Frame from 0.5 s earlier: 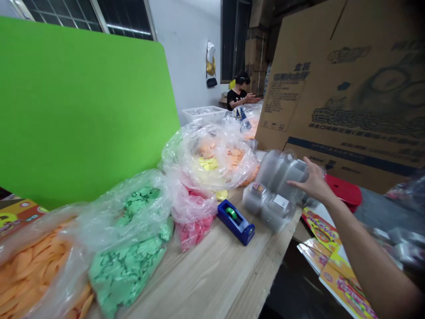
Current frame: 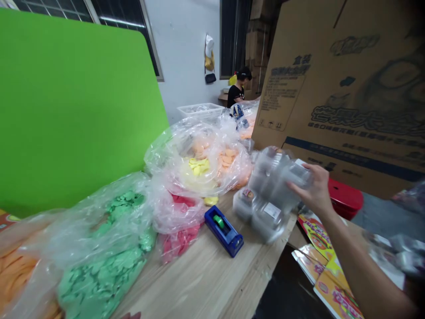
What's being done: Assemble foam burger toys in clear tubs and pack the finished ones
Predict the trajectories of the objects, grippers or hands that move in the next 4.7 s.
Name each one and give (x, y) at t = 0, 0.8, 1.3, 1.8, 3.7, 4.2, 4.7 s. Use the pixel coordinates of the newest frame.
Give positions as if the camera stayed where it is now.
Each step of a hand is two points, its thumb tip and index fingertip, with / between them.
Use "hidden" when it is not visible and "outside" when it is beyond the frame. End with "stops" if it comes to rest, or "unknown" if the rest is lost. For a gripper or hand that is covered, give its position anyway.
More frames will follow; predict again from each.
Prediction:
stack of clear plastic tubs: (296, 182) (198, 277) outside outside hidden outside outside
right hand: (287, 181)/(301, 165) (204, 311)/(201, 264) outside/(181, 303) outside/(182, 274) unknown

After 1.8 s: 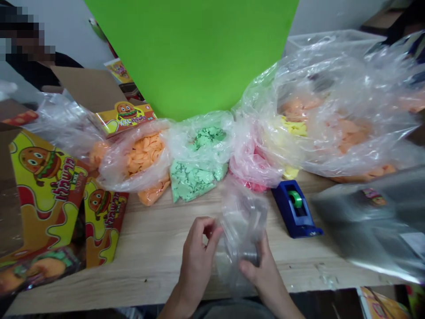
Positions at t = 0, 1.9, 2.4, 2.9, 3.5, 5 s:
stack of clear plastic tubs: (239, 239) hidden (226, 249) (222, 256) (219, 252) (234, 250)
clear plastic tub: hidden (127, 246) (125, 247) (118, 254) stops
clear plastic tub: hidden hidden hidden hidden (200, 227) (162, 244)
left hand: (217, 229)/(215, 229) (124, 245)/(125, 230) (125, 243)/(111, 233) (201, 250)/(203, 255) (197, 226)/(200, 217) (155, 234)/(153, 223)

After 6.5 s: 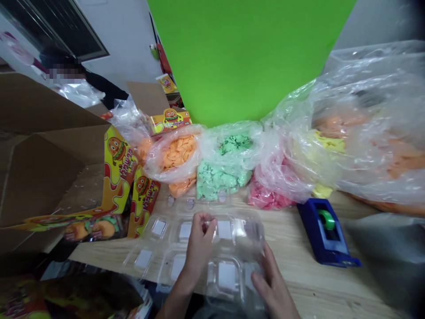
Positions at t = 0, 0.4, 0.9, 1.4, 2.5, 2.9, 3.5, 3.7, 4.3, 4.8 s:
stack of clear plastic tubs: (244, 261) (263, 257) (258, 251) (247, 255) (277, 256) (267, 259) hidden hidden hidden hidden
clear plastic tub: (224, 230) (209, 235) stops
clear plastic tub: (226, 276) (202, 276) hidden hidden (198, 275) stops
clear plastic tub: hidden hidden (229, 236) (233, 228) hidden hidden (234, 241) (234, 242) (232, 245) (232, 245)
clear plastic tub: hidden hidden hidden hidden (253, 250) (262, 239) (267, 250) stops
clear plastic tub: hidden hidden hidden hidden hidden hidden hidden hidden (353, 270) (278, 253)
left hand: (214, 221)/(211, 216) (201, 225)/(200, 212) (228, 233)/(228, 228) (230, 226)/(228, 218) (246, 237)/(245, 234) (251, 229)/(247, 236) (244, 246)/(244, 233) (246, 244)/(248, 233) (285, 260)/(286, 247) (277, 244)/(272, 246)
right hand: (257, 269)/(260, 236) (270, 258)/(273, 236) (263, 266)/(266, 234) (252, 277)/(258, 236) (294, 271)/(287, 236) (275, 270)/(270, 244) (283, 254)/(286, 235) outside outside/(406, 271) outside

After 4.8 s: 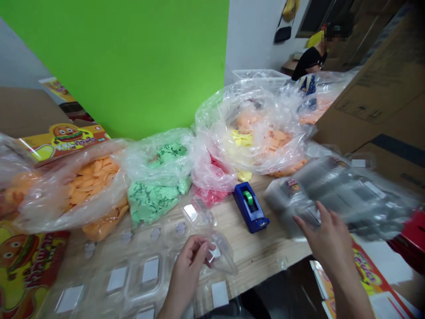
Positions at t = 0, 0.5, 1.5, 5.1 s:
clear plastic tub: (212, 250) (214, 240) (245, 237) hidden
clear plastic tub: (302, 217) (288, 236) (258, 276) hidden
left hand: (209, 242)/(209, 245) (204, 244)/(205, 250) (224, 272)/(214, 239) (223, 158)/(223, 157)

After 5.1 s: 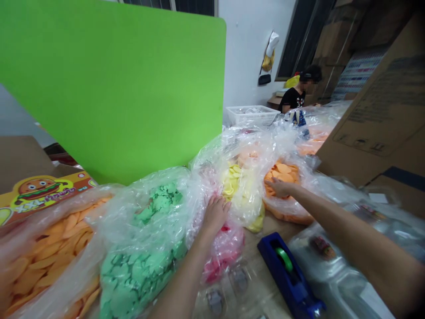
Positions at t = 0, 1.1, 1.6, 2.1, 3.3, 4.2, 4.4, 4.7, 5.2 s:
handful of orange foam bun slices: hidden (275, 178) (280, 178) (313, 170) outside outside outside outside outside
left hand: (228, 203)/(228, 201) (228, 203)/(228, 201) (228, 203)/(229, 202) (235, 208)/(236, 199) outside outside outside outside outside
right hand: (267, 182)/(267, 179) (270, 177)/(271, 176) (273, 176)/(274, 174) (307, 164)/(305, 165) outside/(257, 318) outside outside outside outside

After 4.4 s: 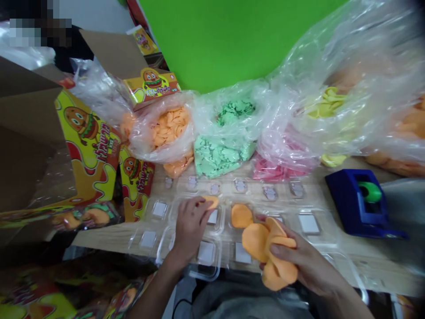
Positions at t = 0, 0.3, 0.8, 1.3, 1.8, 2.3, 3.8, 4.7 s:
handful of orange foam bun slices: (271, 251) (273, 244) (262, 241) (244, 235) (254, 235) (227, 233) (225, 230) (246, 223)
orange foam bun slice: (211, 203) (210, 214) stops
orange foam bun slice: hidden hidden hidden (207, 211) (184, 209) stops
left hand: (211, 210)/(214, 204) (215, 229)/(215, 221) (222, 236)/(221, 215) (195, 209)/(198, 207) (190, 226)/(192, 214) (235, 277)/(224, 229) (191, 263)/(188, 242) (202, 266)/(211, 256)
right hand: (272, 245)/(261, 219) (275, 238)/(264, 214) (261, 235)/(253, 211) (243, 228)/(239, 205) (248, 224)/(249, 202) (234, 211)/(226, 202) (232, 211)/(221, 209) (256, 206)/(244, 207)

